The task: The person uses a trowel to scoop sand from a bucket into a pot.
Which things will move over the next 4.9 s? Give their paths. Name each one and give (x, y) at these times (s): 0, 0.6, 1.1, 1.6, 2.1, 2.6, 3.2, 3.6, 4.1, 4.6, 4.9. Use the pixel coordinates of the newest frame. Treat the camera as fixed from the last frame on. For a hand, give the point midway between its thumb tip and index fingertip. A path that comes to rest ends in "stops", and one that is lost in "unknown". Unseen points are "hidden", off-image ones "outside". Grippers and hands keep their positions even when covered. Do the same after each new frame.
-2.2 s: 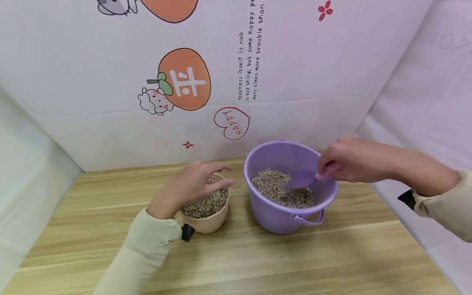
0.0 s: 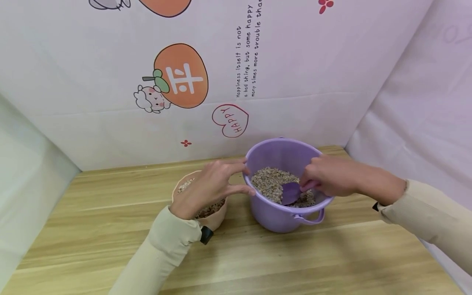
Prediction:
purple trowel with pink handle: (300, 189) (296, 187) (295, 186) (294, 184) (290, 183) (288, 180) (288, 179) (288, 178) (289, 178) stops
right hand: (311, 192) (304, 188) (306, 187) (305, 185) (302, 185) (300, 182) (302, 182) (303, 181) (304, 181) (306, 180) (307, 178)

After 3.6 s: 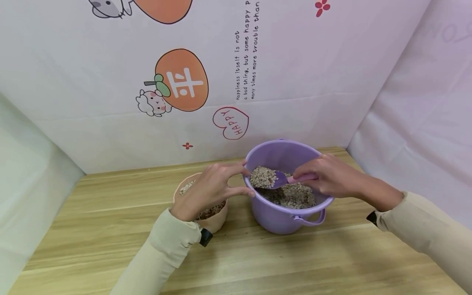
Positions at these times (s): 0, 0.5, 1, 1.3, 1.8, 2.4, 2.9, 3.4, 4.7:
purple trowel with pink handle: (287, 179) (288, 179) (289, 178) (290, 176) (290, 175) (294, 171) (298, 164) (297, 160) (258, 165)
left hand: (256, 186) (256, 187) (256, 186) (256, 186) (257, 186) (257, 186) (244, 179) (221, 181) (185, 210)
right hand: (302, 182) (303, 182) (304, 181) (306, 180) (307, 178) (312, 175) (318, 170) (319, 166) (274, 170)

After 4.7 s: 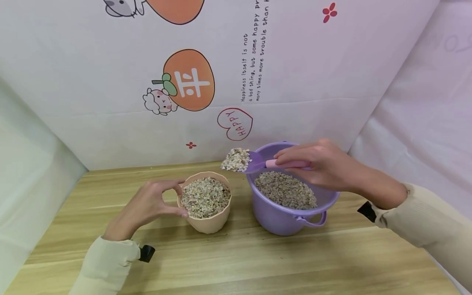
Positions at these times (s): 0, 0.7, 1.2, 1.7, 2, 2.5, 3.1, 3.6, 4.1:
purple trowel with pink handle: (265, 165) (233, 177) (228, 181) (234, 181) (237, 177) (240, 169) (277, 148) (308, 157) (310, 177)
left hand: (189, 208) (187, 208) (187, 208) (187, 207) (187, 208) (188, 207) (191, 199) (212, 185) (234, 180)
right hand: (281, 170) (250, 178) (241, 181) (245, 181) (249, 178) (254, 172) (292, 154) (322, 162) (322, 180)

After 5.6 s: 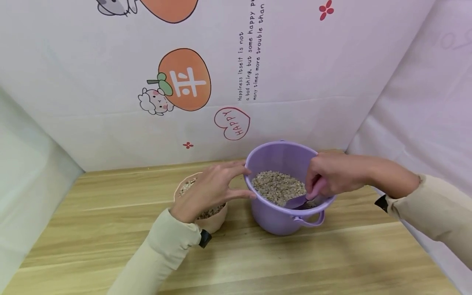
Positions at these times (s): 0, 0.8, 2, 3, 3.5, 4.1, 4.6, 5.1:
purple trowel with pink handle: (305, 198) (303, 198) (291, 189) (289, 186) (287, 185) (287, 182) stops
right hand: (316, 200) (311, 199) (303, 191) (301, 188) (300, 187) stops

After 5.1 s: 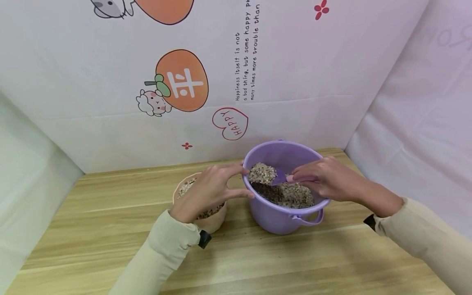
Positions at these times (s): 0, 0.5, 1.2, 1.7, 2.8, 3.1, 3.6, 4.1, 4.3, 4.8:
purple trowel with pink handle: (285, 179) (287, 178) (292, 175) (295, 170) (286, 165) (274, 168) (251, 175) (238, 182) (234, 182) (225, 184)
left hand: (257, 186) (257, 185) (257, 184) (257, 184) (237, 180) (223, 182) (208, 191) (192, 200) (188, 207) (188, 201)
right hand: (299, 182) (303, 181) (306, 179) (312, 176) (304, 172) (290, 173) (265, 178) (252, 185) (249, 186) (239, 184)

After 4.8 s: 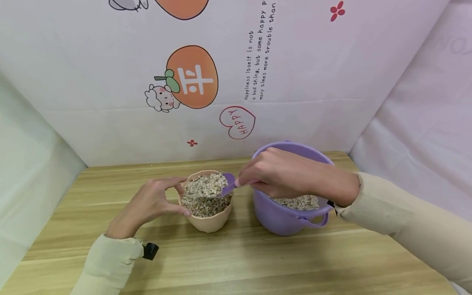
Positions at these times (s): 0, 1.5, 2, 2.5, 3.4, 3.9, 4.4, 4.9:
purple trowel with pink handle: (235, 184) (227, 179) (242, 188) (230, 184) (233, 190) (221, 183) (219, 193) (226, 199)
right hand: (250, 184) (240, 181) (260, 192) (249, 186) (257, 189) (240, 187) (232, 197) (245, 202)

